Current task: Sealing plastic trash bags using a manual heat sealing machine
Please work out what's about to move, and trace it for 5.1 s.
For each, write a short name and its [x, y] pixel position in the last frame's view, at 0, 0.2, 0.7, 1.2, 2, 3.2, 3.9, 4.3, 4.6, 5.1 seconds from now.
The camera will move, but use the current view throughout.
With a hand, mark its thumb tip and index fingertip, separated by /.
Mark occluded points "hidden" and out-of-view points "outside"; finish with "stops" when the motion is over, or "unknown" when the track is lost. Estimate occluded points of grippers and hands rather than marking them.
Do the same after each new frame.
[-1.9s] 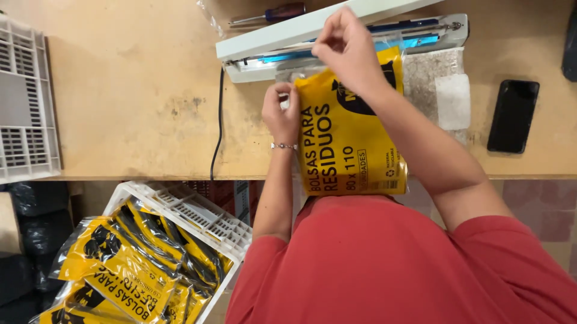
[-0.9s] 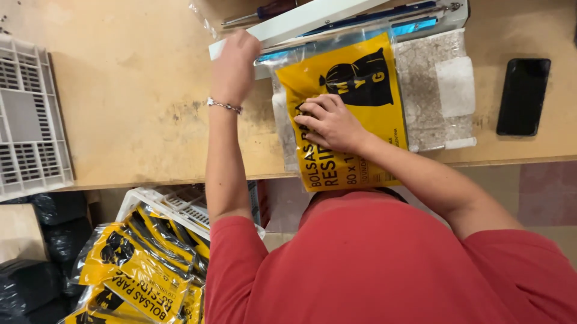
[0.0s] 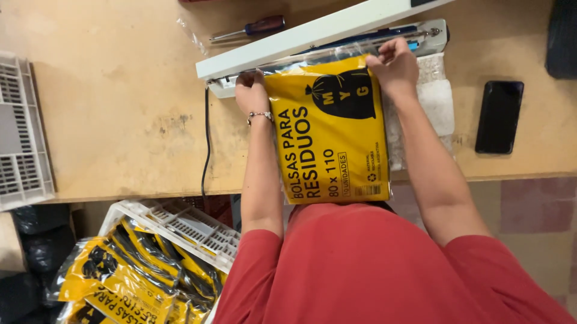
white heat sealer with hinged lever: [332, 32] [332, 32] [332, 32] [332, 32] [318, 50] [316, 55] [319, 56] [318, 56] [319, 53] [312, 24]
left hand: [258, 71]/[258, 77] [264, 88]/[262, 92] [265, 81]/[260, 79] [262, 80]/[258, 67] [259, 79]/[254, 83] [281, 137]/[272, 133] [291, 139]/[276, 133] [292, 136]/[277, 136] [290, 133]/[277, 137] [284, 146]/[280, 144]
right hand: [370, 62]/[380, 55] [375, 54]/[379, 57] [378, 42]/[376, 45] [351, 16]/[350, 34] [340, 17]/[356, 34] [324, 37]/[343, 41] [327, 39]/[346, 42] [324, 38]/[346, 41] [327, 29]/[344, 33] [360, 79]/[371, 58]

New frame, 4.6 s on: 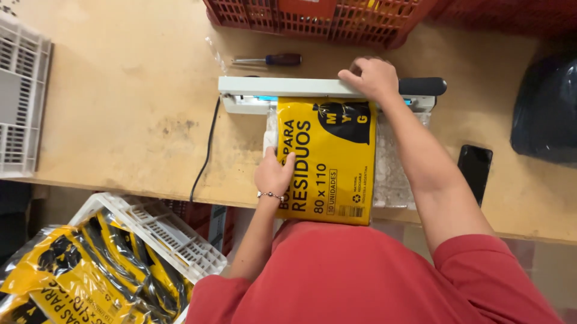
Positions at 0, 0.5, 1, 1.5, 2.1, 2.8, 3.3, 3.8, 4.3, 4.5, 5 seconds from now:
white heat sealer with hinged lever: [330, 88] [353, 70] stops
yellow trash bag pack: [325, 160] [324, 154] [357, 75] hidden hidden hidden hidden hidden hidden hidden hidden
yellow trash bag pack: [74, 283] [74, 283] [74, 283] [74, 283] [76, 282] [243, 170] [328, 155] [328, 158] [327, 159] [326, 160] [322, 157]
left hand: [292, 153]/[278, 154] [284, 163]/[280, 162] [269, 183]/[247, 170] [190, 257]/[177, 263] [135, 302]/[122, 290] [290, 241]/[291, 230] [329, 193]/[323, 167] [303, 163]/[285, 147] [281, 113]/[279, 113] [282, 97]/[279, 104] [271, 106]/[266, 106]
right hand: [342, 70]/[354, 77] [366, 115]/[377, 100] [391, 90]/[409, 65] unknown

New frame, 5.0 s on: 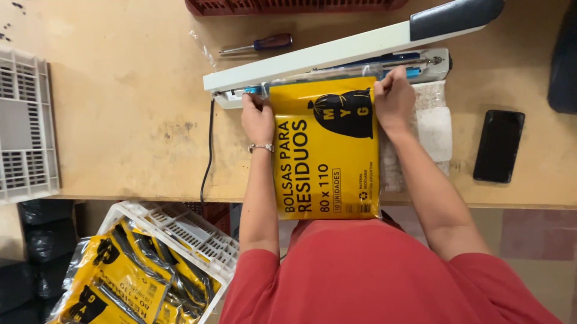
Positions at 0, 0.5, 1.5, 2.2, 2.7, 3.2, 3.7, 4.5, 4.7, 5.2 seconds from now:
white heat sealer with hinged lever: [343, 50] [343, 50] [328, 69] [325, 76] [326, 77] [326, 77] [326, 74] [327, 47] stops
yellow trash bag pack: [325, 148] [324, 145] [321, 149] [309, 143] [310, 141] [311, 142] [317, 157] [314, 164] [311, 166] hidden
left hand: [266, 100]/[261, 101] [262, 96]/[266, 91] [256, 97]/[253, 98] [281, 146]/[268, 144] [285, 142]/[271, 142] [291, 144]/[270, 141] [294, 142]/[270, 140] [284, 155]/[279, 153] [274, 166]/[270, 162] [206, 233]/[186, 233]
right hand: [379, 82]/[386, 83] [377, 73]/[368, 70] [333, 46]/[347, 58] [338, 55]/[347, 64] [341, 56]/[348, 63] [340, 55]/[348, 64] [336, 52]/[346, 64] [363, 146]/[377, 117] [356, 164]/[360, 146] [206, 12]/outside

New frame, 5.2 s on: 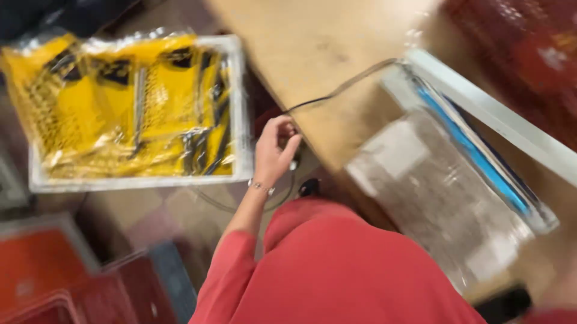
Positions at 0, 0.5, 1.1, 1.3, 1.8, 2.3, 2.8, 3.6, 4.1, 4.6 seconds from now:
white heat sealer with hinged lever: [505, 126] [505, 126] [505, 126] [505, 126] [505, 126] [505, 126] [505, 126] [505, 126] [505, 126] [507, 146]
yellow trash bag pack: [171, 95] [171, 89] [386, 116] [440, 161] [427, 183] [417, 180] [413, 192] [421, 186] [420, 187] [414, 185]
left hand: [297, 135]/[287, 119] [187, 129]/[187, 111] [368, 185]/[378, 175] [400, 247]/[411, 230] [407, 213]/[426, 180] [413, 125]/[400, 105] [425, 117]/[425, 114] [418, 113]/[419, 113] [421, 110]/[431, 107] [420, 107]/[415, 105]

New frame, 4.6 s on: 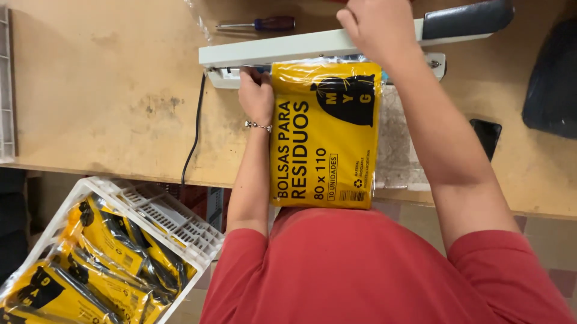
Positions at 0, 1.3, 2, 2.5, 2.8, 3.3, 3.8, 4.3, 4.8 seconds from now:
white heat sealer with hinged lever: [347, 41] [327, 65] [327, 66] [329, 65] [329, 58] [333, 26] stops
yellow trash bag pack: [323, 135] [323, 135] [324, 136] [323, 138] [323, 142] [317, 144] [311, 149] [311, 134] hidden
left hand: [263, 76]/[258, 79] [289, 121]/[271, 132] [292, 122]/[270, 132] [296, 122]/[273, 130] [295, 123]/[269, 124] [277, 138]/[269, 139] [249, 119]/[247, 124] [199, 95]/[203, 100] [159, 235]/[157, 237]
right hand: [343, 10]/[358, 27] [340, 43]/[354, 56] [339, 44]/[351, 52] [339, 42]/[352, 57] [349, 28]/[348, 30] [361, 132]/[378, 107] [351, 151]/[354, 131] [357, 139]/[363, 121] unknown

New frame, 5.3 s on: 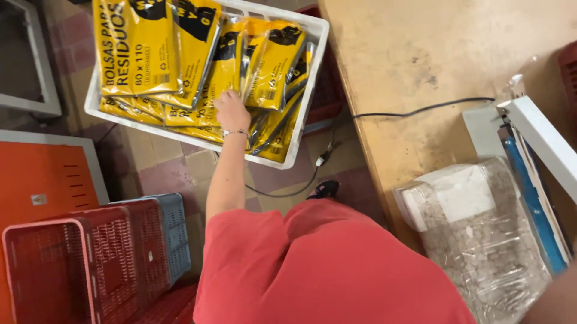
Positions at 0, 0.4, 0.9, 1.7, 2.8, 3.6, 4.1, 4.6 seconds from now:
yellow trash bag pack: [224, 74] [224, 66] [225, 67] [489, 172] [475, 233] [473, 235] [474, 234] [468, 233]
left hand: [238, 106]/[229, 94] [233, 114]/[222, 99] [214, 126]/[222, 107] [463, 224]/[470, 225] [476, 206]/[488, 168] [502, 157]/[498, 156] [499, 154]/[493, 148] [502, 156]/[496, 152]
right hand: [569, 196]/[569, 188] [424, 195]/[420, 191] [400, 194]/[393, 188] [554, 227]/[467, 181] [521, 245]/[551, 260] [562, 268]/[567, 276] [564, 257]/[561, 250] outside

